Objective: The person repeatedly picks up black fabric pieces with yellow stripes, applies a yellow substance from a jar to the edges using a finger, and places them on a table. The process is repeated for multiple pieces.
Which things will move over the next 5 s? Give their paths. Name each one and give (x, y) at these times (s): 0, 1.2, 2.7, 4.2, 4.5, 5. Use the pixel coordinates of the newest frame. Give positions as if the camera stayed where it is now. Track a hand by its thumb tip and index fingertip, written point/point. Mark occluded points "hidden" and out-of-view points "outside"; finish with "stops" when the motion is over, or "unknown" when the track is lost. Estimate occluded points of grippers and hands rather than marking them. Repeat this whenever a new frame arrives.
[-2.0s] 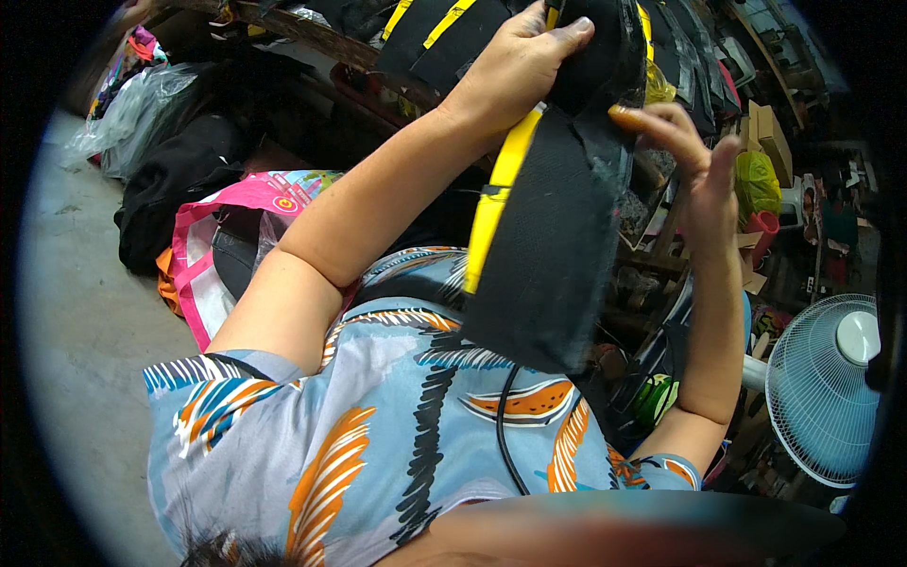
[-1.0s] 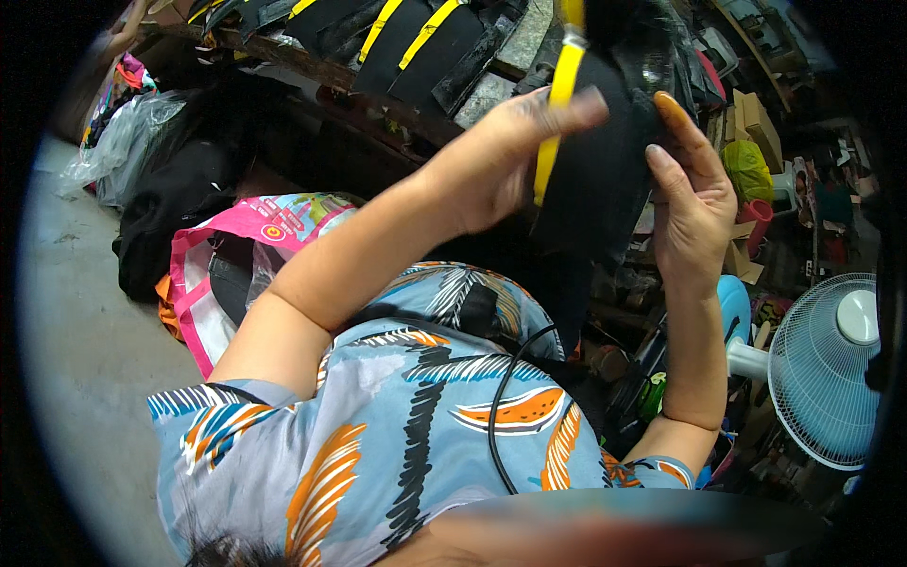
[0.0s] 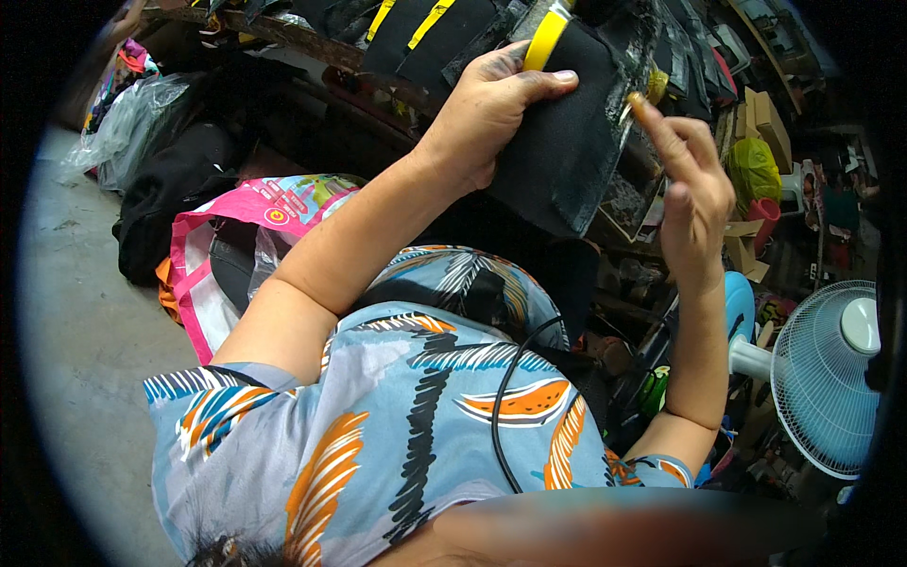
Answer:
black fabric piece with yellow stripe: (588, 71) (619, 65) (573, 61) (582, 20) (569, 21) (582, 51)
left hand: (570, 74)/(577, 62) (579, 108)/(592, 72) (552, 71)/(561, 47) (563, 44)/(566, 18) (556, 25)/(556, 2) (576, 36)/(586, 12)
right hand: (668, 198)/(637, 109) (662, 128)/(670, 52) (621, 269)/(592, 117) (754, 166)/(639, 77) (697, 229)/(602, 133) (751, 193)/(622, 89)

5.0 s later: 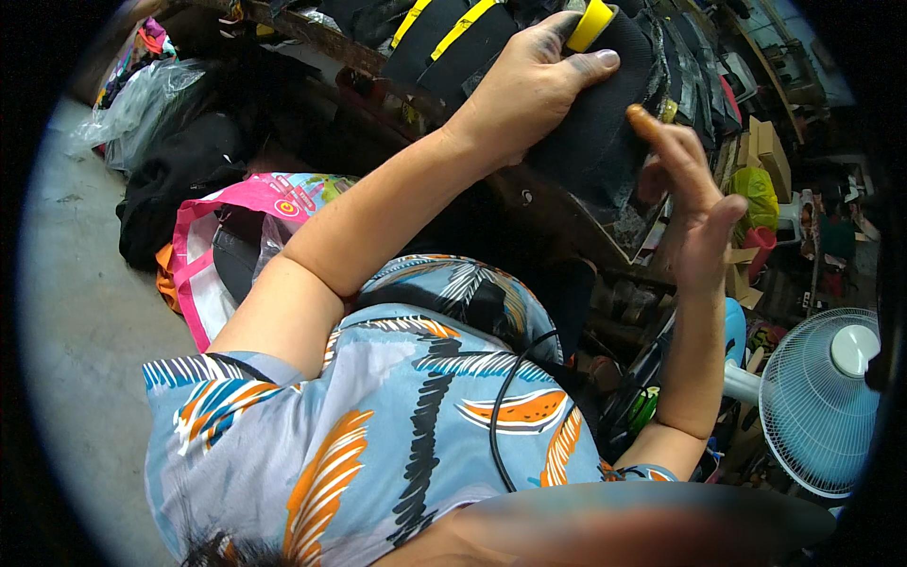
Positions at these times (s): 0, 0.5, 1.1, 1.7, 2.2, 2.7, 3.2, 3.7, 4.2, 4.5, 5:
black fabric piece with yellow stripe: (616, 71) (605, 84) (604, 87) (577, 8) (647, 34) (655, 42) (656, 45) (652, 35) stops
left hand: (611, 57)/(619, 35) (608, 59)/(618, 41) (599, 49)/(609, 30) (544, 7)/outside (631, 25)/(634, 14) (636, 56)/(625, 39) (643, 54)/(621, 36) outside outside outside outside
right hand: (756, 206)/(644, 109) (661, 304)/(623, 165) (605, 257)/(626, 162) (660, 200)/(644, 151) (688, 156)/(679, 139) (695, 149)/(688, 130) (691, 147)/(686, 131) (689, 152)/(686, 136) (680, 152)/(679, 136) (685, 150)/(686, 131) (672, 151)/(671, 137)

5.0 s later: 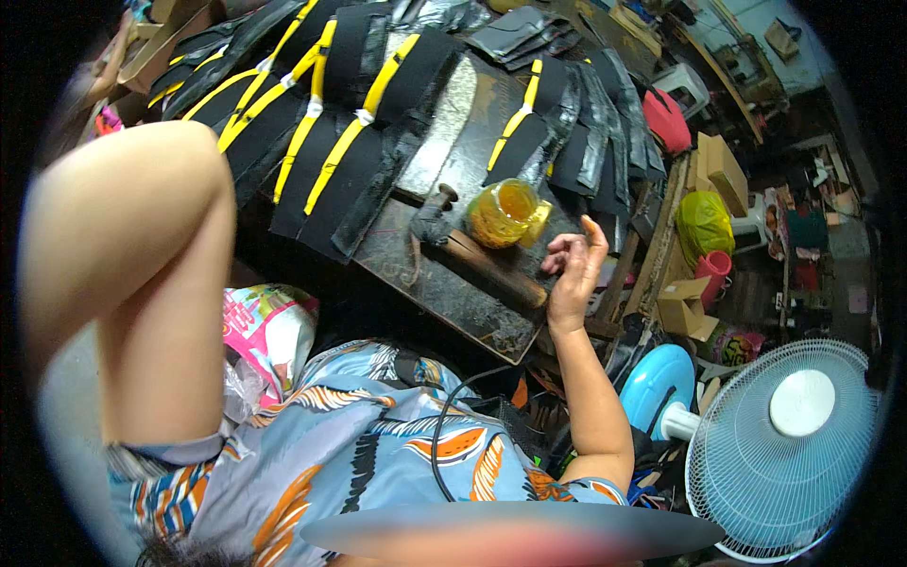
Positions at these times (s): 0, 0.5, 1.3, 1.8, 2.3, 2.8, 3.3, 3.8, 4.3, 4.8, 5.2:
black fabric piece with yellow stripe: (547, 122) (547, 122) (547, 122) (547, 122) (547, 122) (547, 122) (531, 131) (548, 143) (559, 134) (565, 113) (565, 113)
stack of dark grey leather panels: (519, 37) (519, 37) (519, 37) (543, 41) (530, 30) (519, 41) (496, 53) (496, 53) (496, 53) (504, 48) (489, 48)
left hand: (541, 9)/outside (528, 4)/outside outside (537, 54)/(527, 31) (507, 61)/(499, 47) (486, 80)/(487, 62) (539, 132)/(542, 98) (526, 122)/(525, 100) (525, 132)/(535, 99) (502, 87)/(470, 30) (499, 70)/(484, 40)
right hand: (578, 240)/(581, 219) (579, 243)/(589, 218) (762, 317)/(851, 211) (586, 216)/(620, 198) (582, 217)/(616, 196) (583, 218)/(613, 195) (606, 216)/(650, 205) (647, 168)/(679, 188) (664, 154)/(693, 184) (533, 151)/(565, 103) (558, 148)/(589, 113)

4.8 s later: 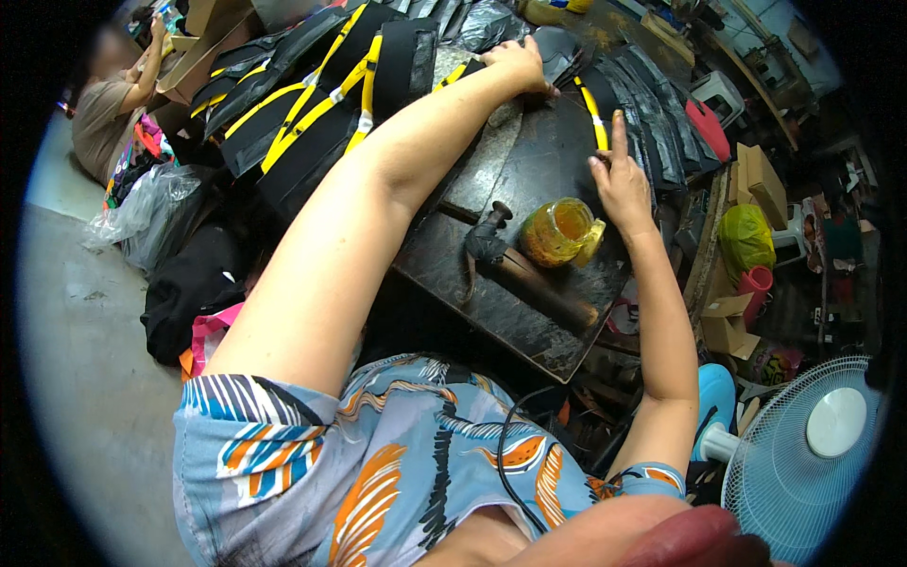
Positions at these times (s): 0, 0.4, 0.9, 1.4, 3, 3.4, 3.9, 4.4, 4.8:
black fabric piece with yellow stripe: hidden hidden hidden hidden (524, 20) (501, 207) (490, 301) (489, 247) (451, 258)
stack of dark grey leather panels: (556, 57) (537, 67) stops
left hand: (555, 96)/(520, 39) (553, 79)/(536, 49) (465, 189)/(456, 119) (466, 176)/(447, 107) outside (282, 129)/(384, 139) (349, 234)/(415, 241) (485, 248)/(483, 217) (446, 178)/(456, 168)
right hand: (590, 160)/(619, 111) (613, 156)/(642, 122) (608, 162)/(634, 127) (605, 165)/(631, 131) (653, 156)/(707, 144) (719, 245)/(843, 183) (549, 321)/(598, 222) (533, 291)/(596, 205) (570, 249)/(579, 208)

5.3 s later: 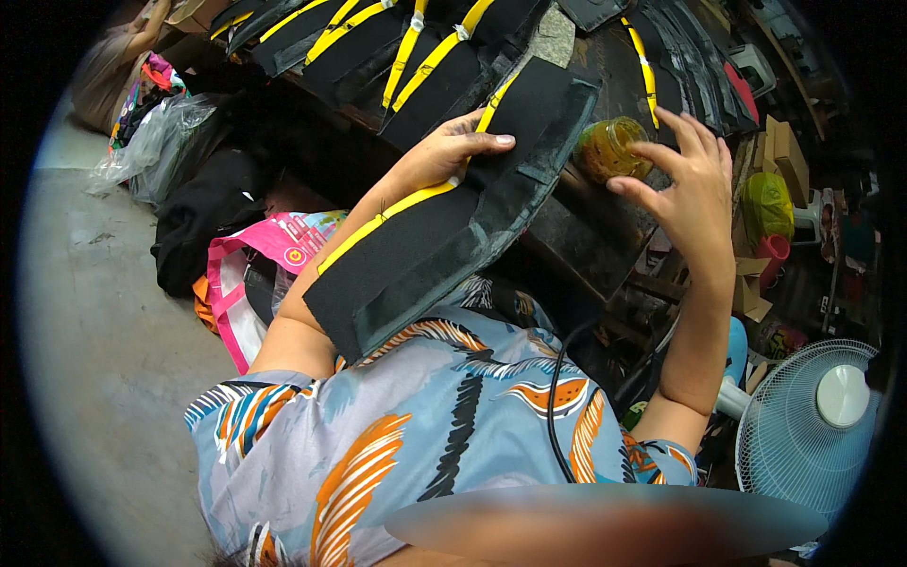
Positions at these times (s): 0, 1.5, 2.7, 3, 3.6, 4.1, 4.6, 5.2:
black fabric piece with yellow stripe: (485, 206) (499, 226) (501, 233) (497, 230) (506, 220) (512, 223) (513, 220) (515, 213)
left hand: (511, 136)/(518, 120) (522, 174)/(539, 139) (534, 177)/(547, 150) (534, 167)/(554, 142) (545, 147)/(545, 121) (540, 146)/(547, 117) stops
right hand: (620, 185)/(646, 147) (651, 207)/(632, 144) (602, 206)/(626, 132) (639, 201)/(618, 128) (624, 235)/(594, 162) (664, 213)/(634, 131) (666, 204)/(631, 140) (627, 211)/(626, 149)

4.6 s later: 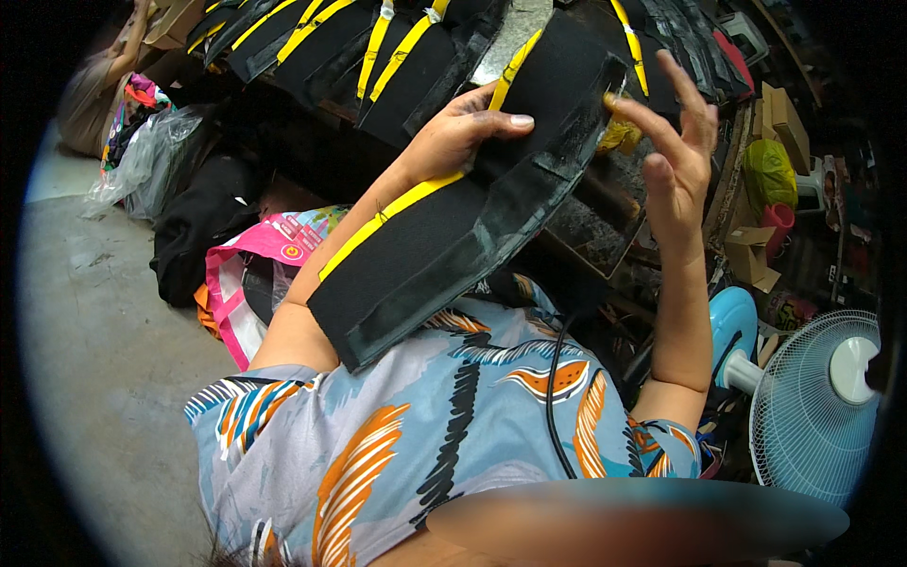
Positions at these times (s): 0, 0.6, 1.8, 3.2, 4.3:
black fabric piece with yellow stripe: (499, 198) (500, 191) (523, 155) (541, 119) (580, 78)
left hand: (521, 121)/(532, 91) (521, 116)/(532, 90) (535, 77)/(533, 48) (519, 26)/(536, 21) (577, 113)/(578, 96)
right hand: (652, 170)/(612, 107) (611, 180)/(608, 116) (596, 225)/(565, 158) (669, 182)/(591, 93) (628, 125)/(635, 80)

